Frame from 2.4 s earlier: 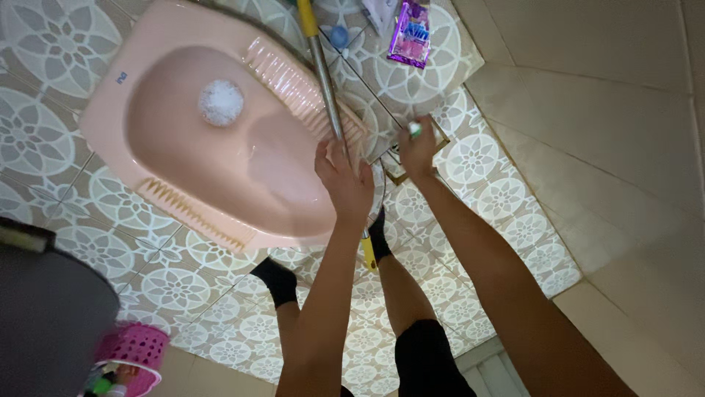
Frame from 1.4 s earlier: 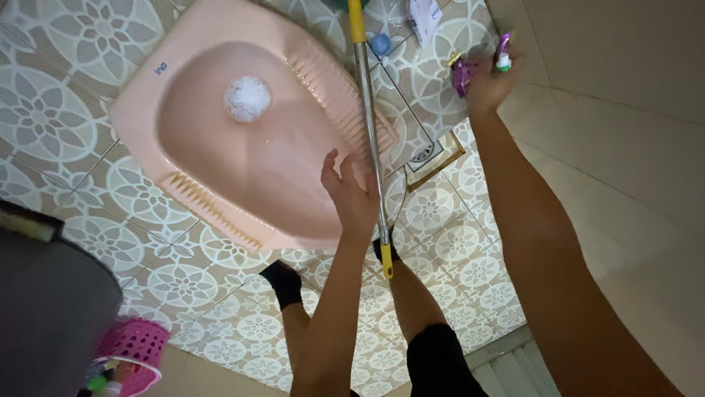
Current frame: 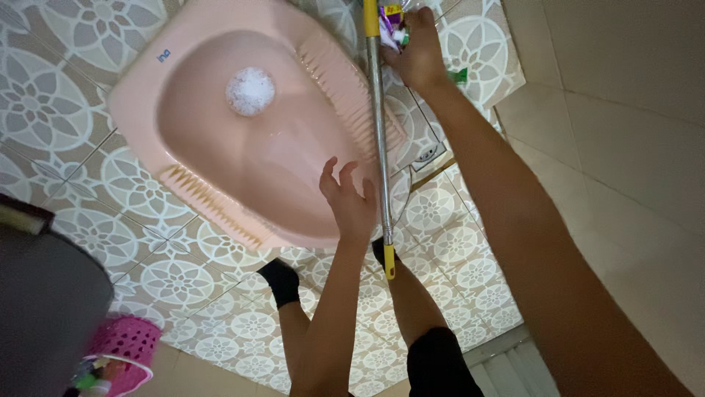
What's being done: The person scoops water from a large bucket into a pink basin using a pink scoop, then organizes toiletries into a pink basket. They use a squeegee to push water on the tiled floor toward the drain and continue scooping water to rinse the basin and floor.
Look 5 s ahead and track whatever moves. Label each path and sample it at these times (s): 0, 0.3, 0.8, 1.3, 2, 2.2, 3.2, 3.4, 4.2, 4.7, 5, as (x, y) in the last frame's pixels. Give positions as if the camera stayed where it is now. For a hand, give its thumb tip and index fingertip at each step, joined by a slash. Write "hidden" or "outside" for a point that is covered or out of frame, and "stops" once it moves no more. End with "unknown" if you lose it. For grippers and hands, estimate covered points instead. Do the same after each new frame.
bunch of purple and white wrappers: (392, 26) (407, 39) (384, 182) outside outside outside hidden outside hidden outside outside
left hand: (368, 179)/(355, 163) (361, 185)/(349, 169) (326, 293)/(309, 276) outside outside outside unknown
right hand: (385, 50)/(401, 20) (391, 60)/(413, 33) (366, 199)/(381, 187) outside outside outside outside outside unknown

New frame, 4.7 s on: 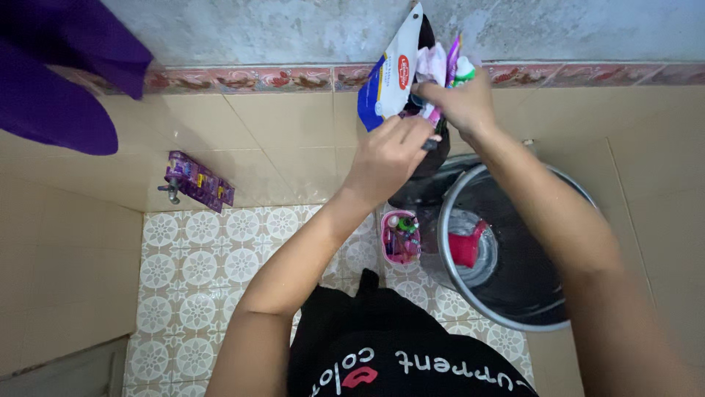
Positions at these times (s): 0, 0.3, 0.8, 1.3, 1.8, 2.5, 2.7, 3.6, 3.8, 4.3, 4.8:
bunch of purple and white wrappers: (441, 71) (422, 72) (431, 72) hidden hidden hidden hidden hidden hidden hidden hidden
black plastic bag: (430, 138) (442, 143) (442, 139) (437, 151) (437, 151) hidden hidden hidden hidden hidden hidden
left hand: (431, 146)/(429, 134) (443, 136)/(431, 126) (448, 143)/(449, 129) (439, 163)/(457, 148) (412, 333)/(420, 332) outside outside outside outside outside outside
right hand: (416, 87)/(428, 72) (423, 106)/(437, 91) (424, 103)/(432, 90) (498, 147)/(492, 149) (412, 341)/(408, 350) outside outside outside outside outside outside

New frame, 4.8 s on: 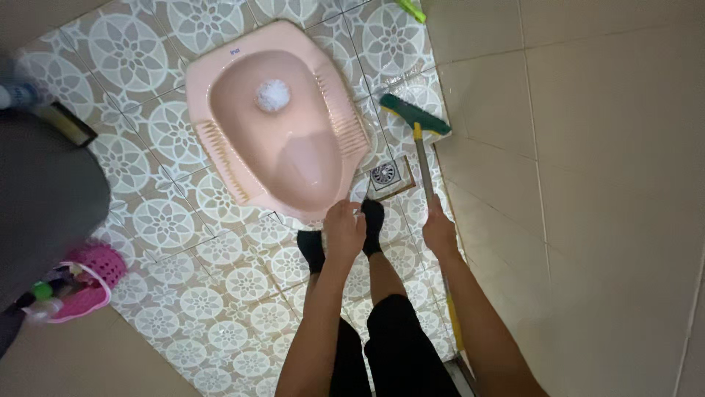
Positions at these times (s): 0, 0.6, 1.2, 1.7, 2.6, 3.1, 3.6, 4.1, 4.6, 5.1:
green squeegee with metal and yellow handle: (431, 198) (438, 242) (421, 223) (424, 247) (420, 241) (424, 221) (425, 217) (415, 231) (432, 266) (433, 267)
left hand: (363, 215)/(358, 205) (357, 230)/(353, 219) (338, 240)/(337, 231) (340, 237)/(341, 224) (380, 270)/(378, 260) (378, 267)/(377, 257) (377, 265)/(376, 255) (375, 269)/(374, 260) stops
right hand: (431, 214)/(436, 190) (437, 258)/(441, 230) (414, 235)/(424, 211) (415, 265)/(421, 237) (405, 247)/(417, 231) (410, 231)/(418, 208) (405, 226)/(412, 207) (403, 237)/(407, 221) (419, 271)/(428, 257) (426, 280)/(423, 260)

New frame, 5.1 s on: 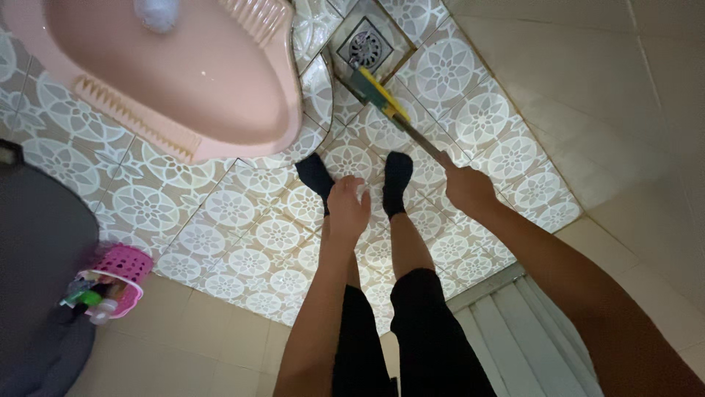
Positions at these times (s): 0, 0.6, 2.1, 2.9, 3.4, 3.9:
green squeegee with metal and yellow handle: (443, 160) (423, 137) (493, 154) (470, 156) (446, 93) outside
left hand: (366, 192)/(362, 181) (362, 188)/(356, 177) (361, 185)/(356, 172) (372, 183)/(365, 171) (346, 178)/(339, 168) (295, 171)/(284, 158)
right hand: (451, 178)/(442, 152) (424, 152)/(420, 130) (492, 172)/(491, 147) (468, 157)/(470, 138) (438, 118)/(438, 77) outside

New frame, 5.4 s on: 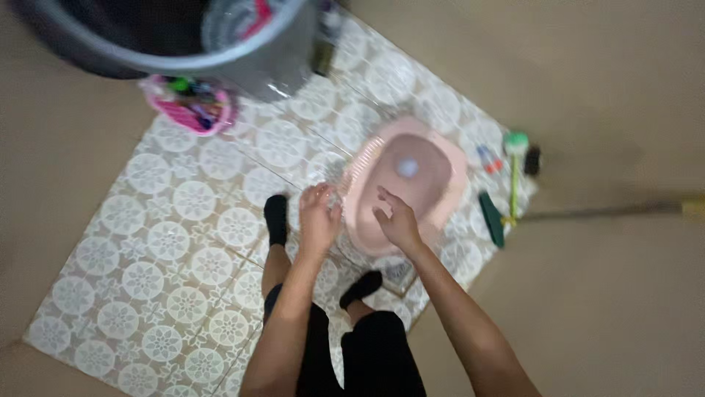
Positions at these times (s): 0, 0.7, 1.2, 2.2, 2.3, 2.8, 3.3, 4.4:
pink water scoop: hidden outside outside outside outside outside outside (513, 216)
left hand: (338, 205)/(334, 186) outside outside outside outside outside (346, 114)/(361, 117) (340, 197)/(339, 205)
right hand: (378, 211)/(380, 189) (288, 21)/(299, 16) (290, 43)/(296, 39) (267, 72)/(278, 63) (251, 64)/(269, 64) (238, 7)/outside (321, 86)/(333, 71) (431, 237)/(446, 236)

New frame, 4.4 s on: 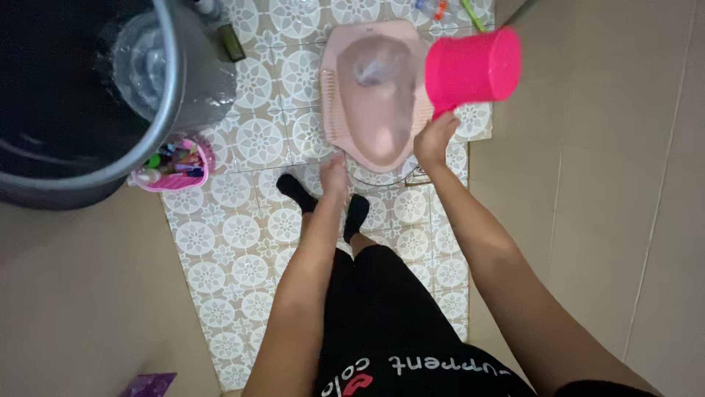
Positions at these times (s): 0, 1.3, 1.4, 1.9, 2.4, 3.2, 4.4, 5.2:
pink water scoop: (471, 68) (107, 56) (103, 52) (27, 116) outside (474, 88) (619, 115) (546, 82)
left hand: (339, 151)/(343, 157) (62, 140)/(59, 141) (63, 140)/(59, 140) (69, 138)/(70, 142) (129, 115)/(125, 110) (391, 140)/(394, 145) (430, 132)/(425, 132) (331, 147)/(330, 143)
right hand: (430, 125)/(441, 115) (203, 89)/(211, 87) (202, 88)/(209, 85) (180, 106)/(183, 108) (172, 103)/(160, 77) (458, 111)/(448, 120) (530, 137)/(535, 142) (470, 115)/(482, 111)

